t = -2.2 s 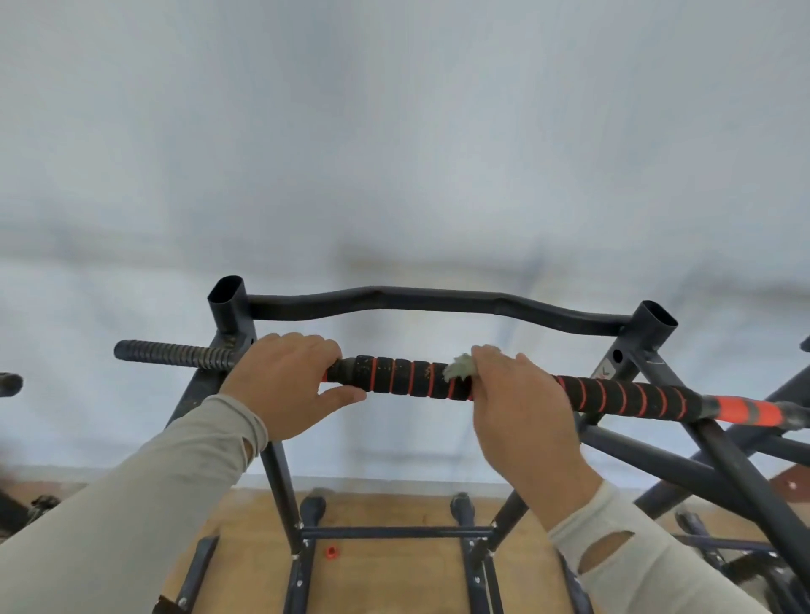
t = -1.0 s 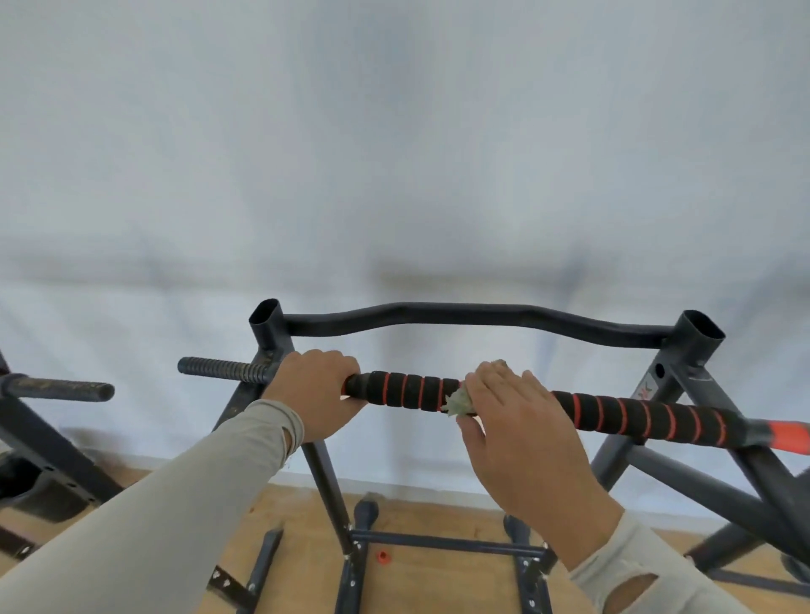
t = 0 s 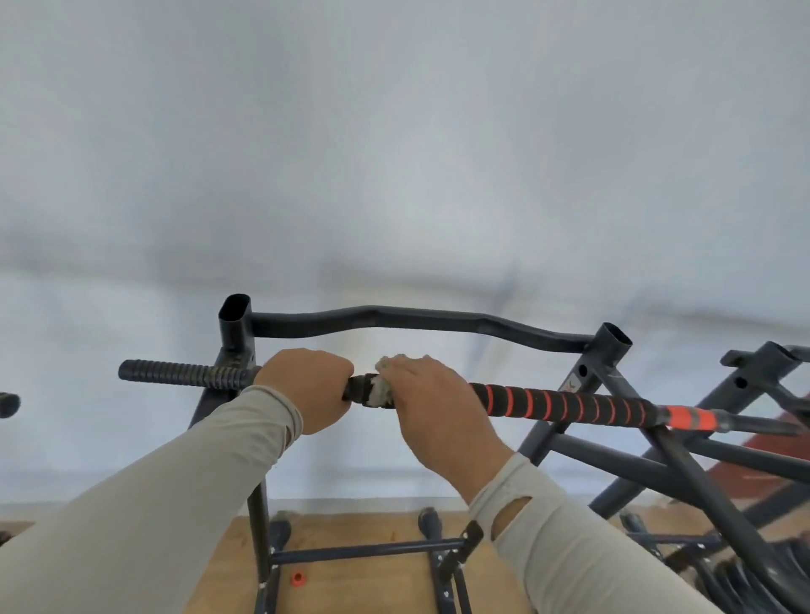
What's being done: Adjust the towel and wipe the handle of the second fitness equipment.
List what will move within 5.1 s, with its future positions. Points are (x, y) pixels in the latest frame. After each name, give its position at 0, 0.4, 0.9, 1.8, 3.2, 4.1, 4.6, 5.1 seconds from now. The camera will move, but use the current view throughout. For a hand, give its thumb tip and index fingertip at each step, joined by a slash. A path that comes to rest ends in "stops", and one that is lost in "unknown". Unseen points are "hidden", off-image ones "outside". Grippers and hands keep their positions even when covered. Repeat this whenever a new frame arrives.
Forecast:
small green towel: (380, 390) (441, 379) (524, 381) (510, 378) (475, 374) (573, 384) (443, 360) (583, 377)
barbell with black and red foam grip: (504, 400) (507, 401) (513, 401) (508, 402) (513, 401) (502, 396) (503, 388) (494, 387)
left hand: (342, 381)/(332, 389) (343, 384)/(335, 389) (347, 382)/(334, 387) (428, 411)/(386, 390) (432, 410)/(390, 390) (412, 400)/(386, 384) (397, 393)/(383, 373) (393, 389)/(378, 373)
right hand: (409, 398)/(386, 383) (457, 393)/(444, 402) (545, 398)/(525, 391) (557, 415)/(507, 386) (495, 401)/(474, 396) (586, 392)/(571, 392) (415, 398)/(413, 378) (582, 391)/(576, 396)

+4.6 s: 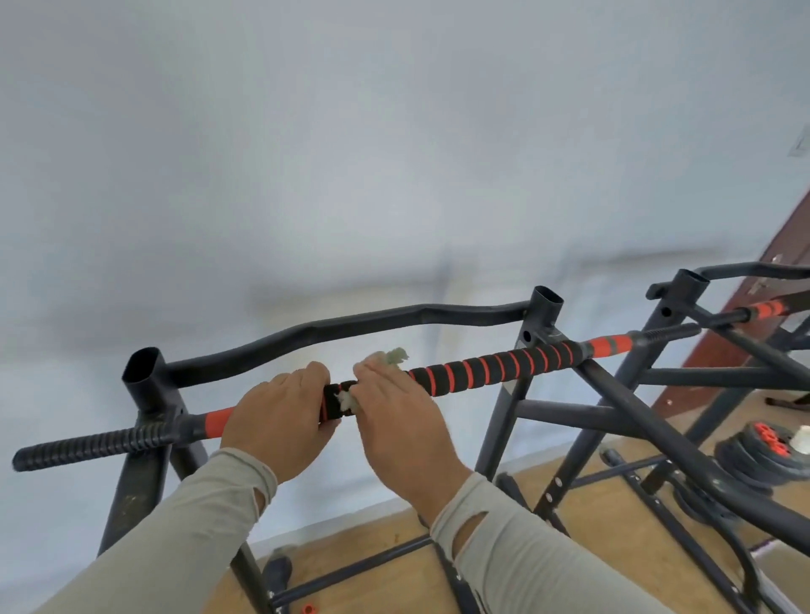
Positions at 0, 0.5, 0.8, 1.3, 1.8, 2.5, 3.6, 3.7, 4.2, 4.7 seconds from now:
small green towel: (382, 365) (520, 347) (525, 355) (434, 351) (564, 334) (393, 361) (524, 330) (543, 325) (337, 373) (528, 331)
barbell with black and red foam grip: (447, 377) (437, 378) (436, 379) (436, 376) (437, 371) (434, 367) (423, 364) (424, 363) (442, 371) (429, 366)
left hand: (344, 410)/(323, 394) (338, 406)/(318, 395) (340, 409)/(321, 394) (348, 410)/(328, 392) (345, 401)/(315, 396) (324, 407)/(315, 390) (322, 405)/(310, 385) (323, 402)/(310, 386) (327, 418)/(310, 381) (325, 402)/(318, 363)
right hand: (362, 410)/(356, 390) (521, 361)/(517, 367) (519, 366)/(517, 336) (435, 378)/(413, 384) (592, 360)/(575, 347) (422, 386)/(398, 360) (546, 360)/(534, 341) (565, 342)/(552, 338) (353, 397)/(333, 381) (536, 341)/(524, 345)

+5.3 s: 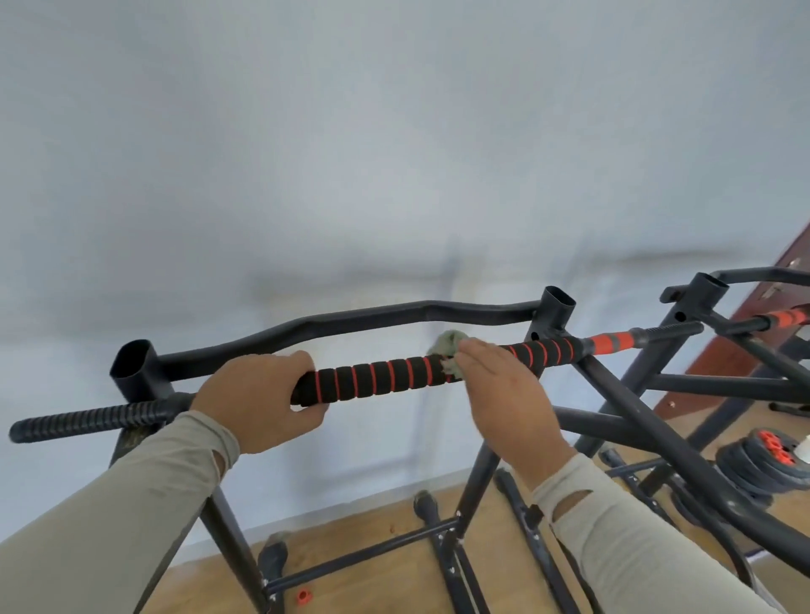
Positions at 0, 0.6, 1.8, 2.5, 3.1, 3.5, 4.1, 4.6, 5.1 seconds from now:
small green towel: (448, 351) (422, 346) (288, 426) (249, 413) (189, 398) (89, 498) (18, 509) (104, 469) (3, 492)
barbell with black and red foam grip: (433, 370) (449, 368) (487, 409) (487, 409) (455, 401) (433, 407) (413, 405) hidden hidden
left hand: (325, 398)/(301, 387) (330, 398)/(321, 363) (58, 577)/(50, 516) (3, 533)/outside (25, 473)/(33, 452) (19, 479)/(26, 458) outside/(4, 468) outside outside
right hand: (481, 386)/(465, 359) (394, 388)/(391, 373) (328, 392)/(299, 390) (276, 386)/(253, 388) (183, 385)/(183, 373) (88, 518)/(57, 480) outside/(25, 478) (97, 460)/(110, 454) outside

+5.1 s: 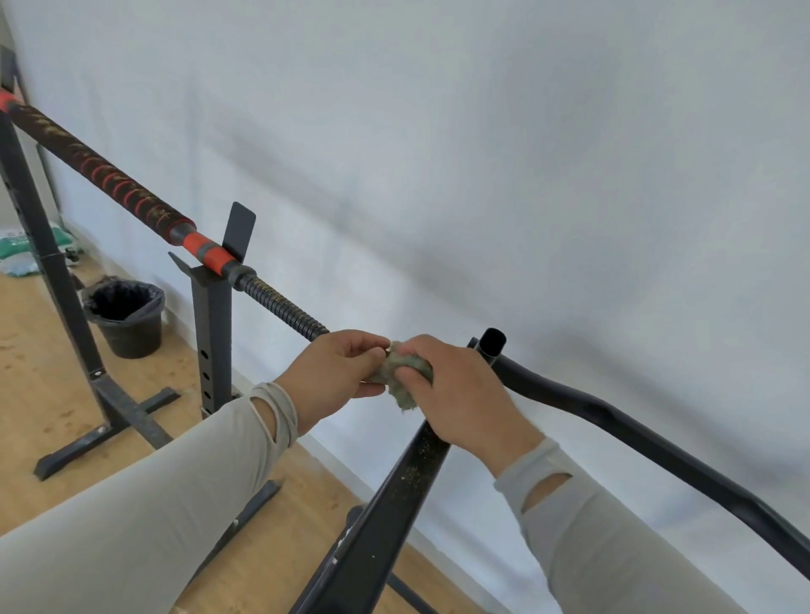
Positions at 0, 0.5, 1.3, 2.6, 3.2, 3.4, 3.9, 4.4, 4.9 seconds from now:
small green towel: (402, 375) (450, 414) (445, 406) (435, 397) (394, 376) (405, 386) (450, 403) (419, 385) (433, 398)
left hand: (378, 356)/(389, 352) (379, 365)/(392, 355) (398, 337)/(383, 373) (385, 344)/(385, 369) (386, 357)/(395, 358) (382, 351)/(390, 355) (383, 349)/(388, 355) (381, 344)/(384, 360) (383, 353)/(389, 356)
right hand: (402, 364)/(395, 358) (451, 409)/(462, 414) (448, 402)/(465, 411) (444, 402)/(452, 403) (402, 371)/(411, 377) (410, 376)/(418, 386) (454, 398)/(465, 407) (431, 388)/(433, 390) (431, 393)/(447, 400)

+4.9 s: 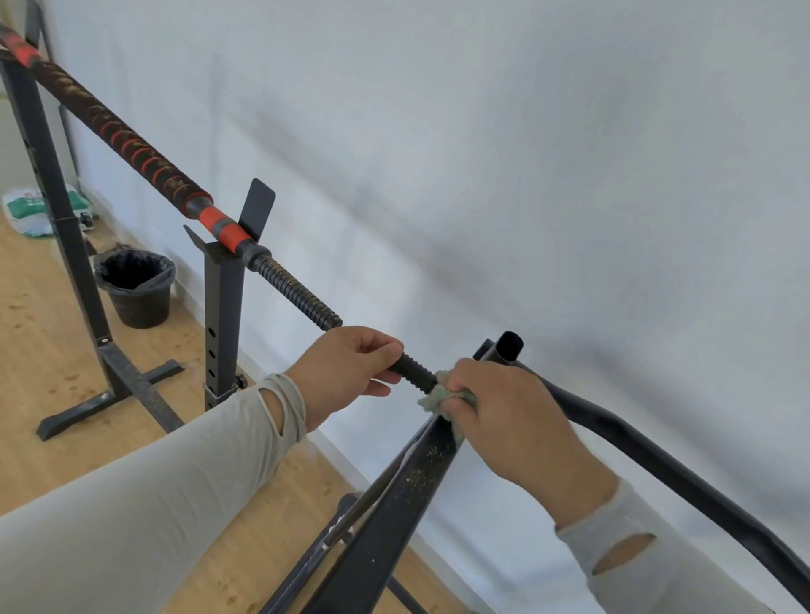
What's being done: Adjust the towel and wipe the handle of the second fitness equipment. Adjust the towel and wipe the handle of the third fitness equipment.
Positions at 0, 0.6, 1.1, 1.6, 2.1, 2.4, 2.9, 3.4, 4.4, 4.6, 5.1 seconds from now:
small green towel: (445, 400) (482, 409) (399, 371) (466, 415) (413, 376) (471, 407) (406, 380) (480, 460) hidden hidden hidden
left hand: (396, 348)/(402, 352) (406, 332)/(399, 362) (403, 327)/(388, 370) (399, 355)/(407, 351) (409, 338)/(400, 372) (414, 329)/(394, 372) (411, 332)/(392, 375) (391, 386)/(382, 356) unknown
right hand: (444, 394)/(460, 404) (498, 419)/(513, 427) (408, 365)/(409, 370) (475, 414)/(486, 427) (420, 378)/(425, 385) (481, 414)/(495, 431) (416, 385)/(409, 368) (488, 461)/(500, 480) unknown

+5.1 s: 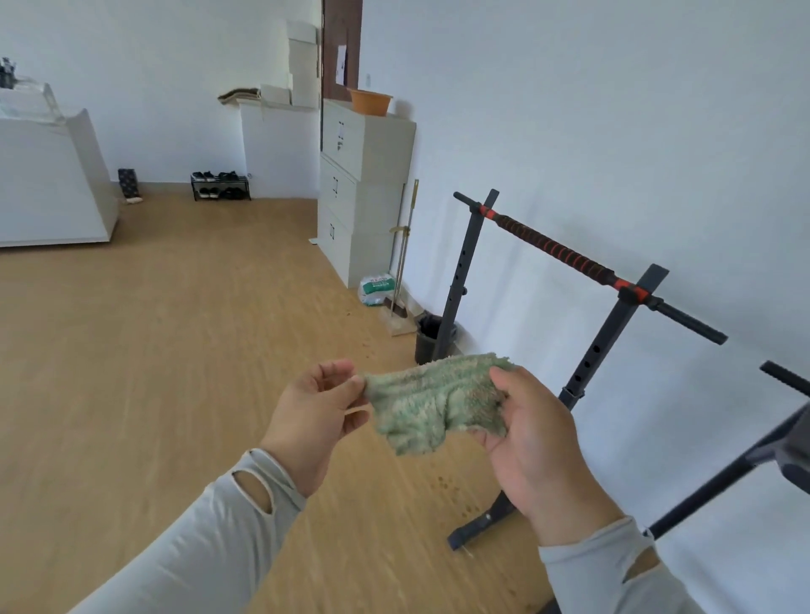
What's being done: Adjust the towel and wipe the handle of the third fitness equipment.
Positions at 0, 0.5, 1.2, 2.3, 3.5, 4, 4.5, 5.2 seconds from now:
small green towel: (437, 401) (425, 380) (481, 318) (477, 251) (516, 274) (539, 286) (585, 274) (621, 277)
left hand: (358, 377)/(357, 372) (414, 373)/(408, 384) (469, 279)/(446, 305) (464, 231)/(466, 235) (503, 238)/(499, 259) (527, 255)/(536, 252) (588, 271)/(583, 274) (605, 258)/(598, 265)
right hand: (489, 373)/(478, 371) (465, 339)/(454, 340) (506, 307)/(502, 312) (510, 245)/(505, 266) (549, 273)/(543, 274) (555, 280)/(550, 278) (605, 279)/(620, 274) (648, 273)/(642, 280)

